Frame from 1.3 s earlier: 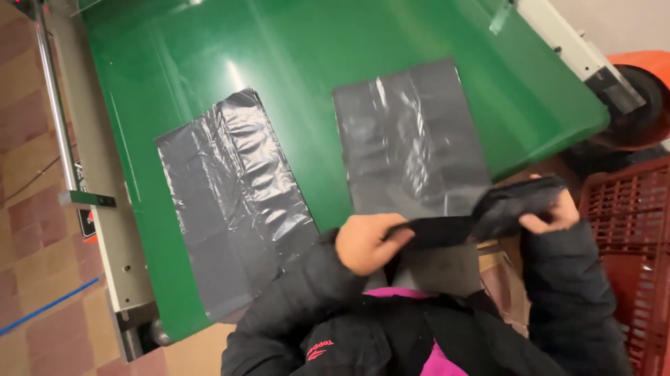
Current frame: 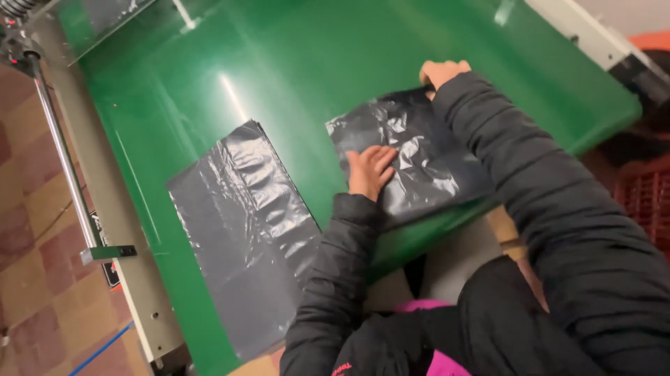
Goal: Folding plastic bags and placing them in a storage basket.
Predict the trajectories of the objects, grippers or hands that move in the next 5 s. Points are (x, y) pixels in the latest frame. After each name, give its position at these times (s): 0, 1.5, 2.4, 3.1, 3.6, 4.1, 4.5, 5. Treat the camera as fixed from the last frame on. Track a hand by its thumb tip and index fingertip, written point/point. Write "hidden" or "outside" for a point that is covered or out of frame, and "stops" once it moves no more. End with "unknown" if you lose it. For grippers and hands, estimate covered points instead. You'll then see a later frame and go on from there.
dark gray plastic bag: (414, 157) (454, 185) (435, 184) stops
dark gray plastic bag: (249, 235) (249, 235) (249, 235) (284, 254) (303, 195) (309, 208) (293, 215) (284, 207)
left hand: (350, 150)/(380, 144) (423, 171)/(407, 172) (257, 311)/(249, 316) (214, 352)/(214, 352) (233, 212)/(229, 211) (238, 220)/(233, 221) (195, 220)/(237, 205) (235, 250)/(201, 227)
right hand: (427, 93)/(428, 82) (470, 201)/(477, 201) (378, 269)/(388, 270) (392, 291)/(387, 265) (327, 127)/(326, 146) (310, 154)/(304, 134) (290, 163)/(282, 158) (334, 207)/(326, 205)

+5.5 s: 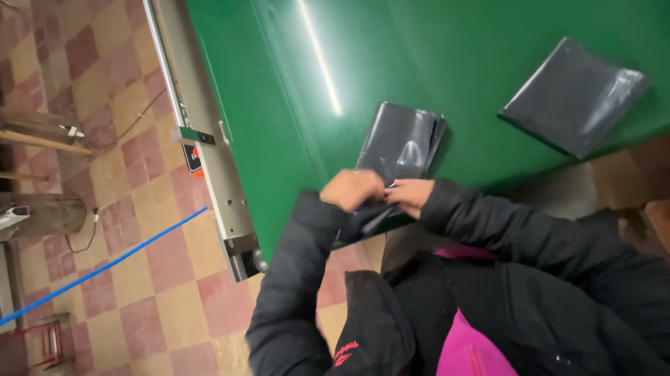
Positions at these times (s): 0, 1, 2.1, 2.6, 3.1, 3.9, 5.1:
dark gray plastic bag: (576, 97) (547, 120) hidden hidden outside hidden hidden
dark gray plastic bag: (398, 155) (569, 77) hidden hidden outside hidden hidden
dark gray plastic bag: hidden hidden hidden hidden outside (521, 95) (499, 115)
left hand: (379, 199)/(380, 193) (531, 66)/(507, 65) (568, 120)/(581, 94) (426, 157)/(419, 147) (509, 202)/(498, 156) (511, 197)/(515, 190) (463, 96)/(452, 77)
right hand: (402, 205)/(390, 201) (600, 76)/(646, 48) unknown

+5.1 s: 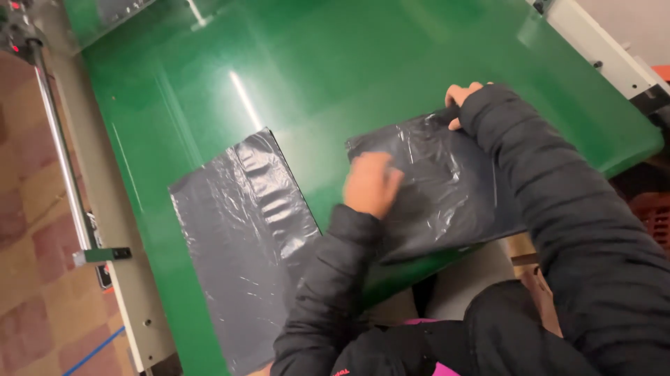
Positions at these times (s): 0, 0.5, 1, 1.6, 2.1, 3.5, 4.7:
dark gray plastic bag: (434, 188) (448, 197) (479, 184) (459, 199) (460, 205) (453, 166) (453, 166)
dark gray plastic bag: (246, 245) (246, 245) (246, 245) (246, 245) (246, 245) (276, 210) (297, 189)
left hand: (398, 173)/(387, 156) (354, 176)/(397, 179) (435, 237)/(430, 210) (412, 165)/(424, 203) (433, 193)/(414, 190) (209, 274)/(222, 277) (225, 184)/(262, 180)
right hand: (451, 125)/(449, 101) (515, 184)/(506, 182) (521, 208)/(513, 203) (449, 248)/(438, 236) (465, 231)/(482, 230) (392, 210)/(389, 216) (301, 138)/(297, 130)

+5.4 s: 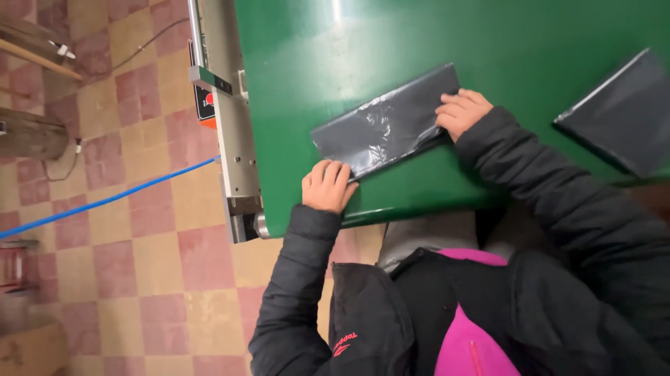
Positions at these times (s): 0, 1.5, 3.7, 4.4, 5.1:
dark gray plastic bag: (623, 115) (644, 120) hidden hidden hidden
dark gray plastic bag: (387, 122) (649, 77) hidden hidden hidden
dark gray plastic bag: hidden hidden outside (660, 81) (593, 55)
left hand: (354, 183)/(343, 163) (648, 64)/(617, 63) (602, 214)/(617, 170) (600, 198)/(634, 183) (516, 50)/(497, 55)
right hand: (446, 123)/(441, 122) outside outside outside outside

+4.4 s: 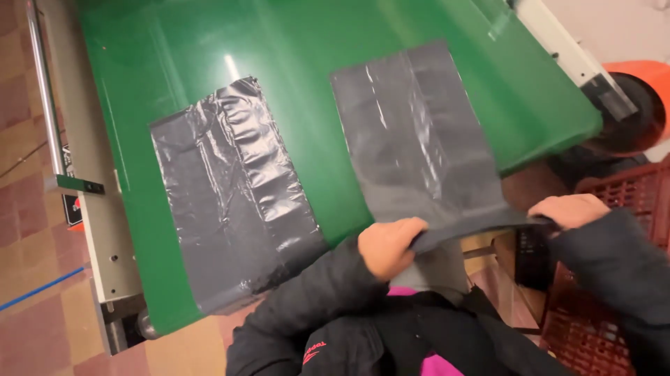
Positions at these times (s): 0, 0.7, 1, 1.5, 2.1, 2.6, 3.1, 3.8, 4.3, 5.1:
dark gray plastic bag: (421, 151) (401, 140) (405, 137) (417, 152) (430, 158) (441, 164) (437, 173) (434, 154) stops
dark gray plastic bag: (236, 196) (236, 196) (236, 196) (236, 196) (236, 196) (236, 196) (236, 196) (236, 196) (268, 210) (275, 240)
left hand: (409, 246)/(424, 229) (344, 137)/(333, 142) (345, 131)/(329, 123) (399, 169)/(388, 136) (418, 158)/(413, 129) (419, 206)/(418, 179) (393, 152)/(393, 174) (401, 150)/(389, 152) (295, 307)/(297, 310) (217, 334)/(214, 339)
right hand: (545, 212)/(538, 205) (416, 86)/(418, 75) (414, 85)/(412, 64) (462, 103)/(456, 99) (449, 161)/(450, 136) (483, 164)/(495, 140) (445, 210)/(432, 199) (405, 170)/(402, 155) (406, 208)/(412, 207) (390, 244)/(378, 217)

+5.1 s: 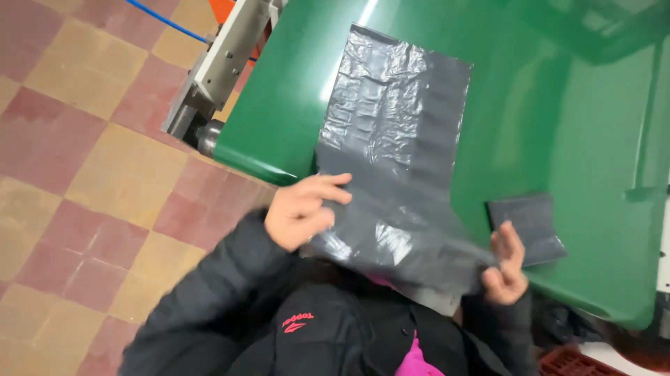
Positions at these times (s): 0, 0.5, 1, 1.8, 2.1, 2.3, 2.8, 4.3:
dark gray plastic bag: (529, 228) (529, 228) (529, 228) (529, 228) (529, 228) (529, 228) (529, 228) (536, 249)
dark gray plastic bag: (396, 178) (391, 133) (391, 137) (402, 133) (402, 135) (406, 144) (427, 146) (545, 242)
left hand: (328, 213)/(315, 214) (349, 89)/(344, 80) (362, 86)/(355, 64) (359, 98)/(354, 85) (354, 151)/(359, 137) (366, 167)/(363, 166) (413, 109)/(414, 135) (586, 255)/(609, 242)
right hand: (489, 269)/(497, 240) (455, 109)/(452, 101) (436, 103)/(443, 94) (451, 168)/(451, 165) (454, 174)/(451, 169) (416, 183)/(412, 160) (448, 173)/(441, 163) (629, 272)/(664, 249)

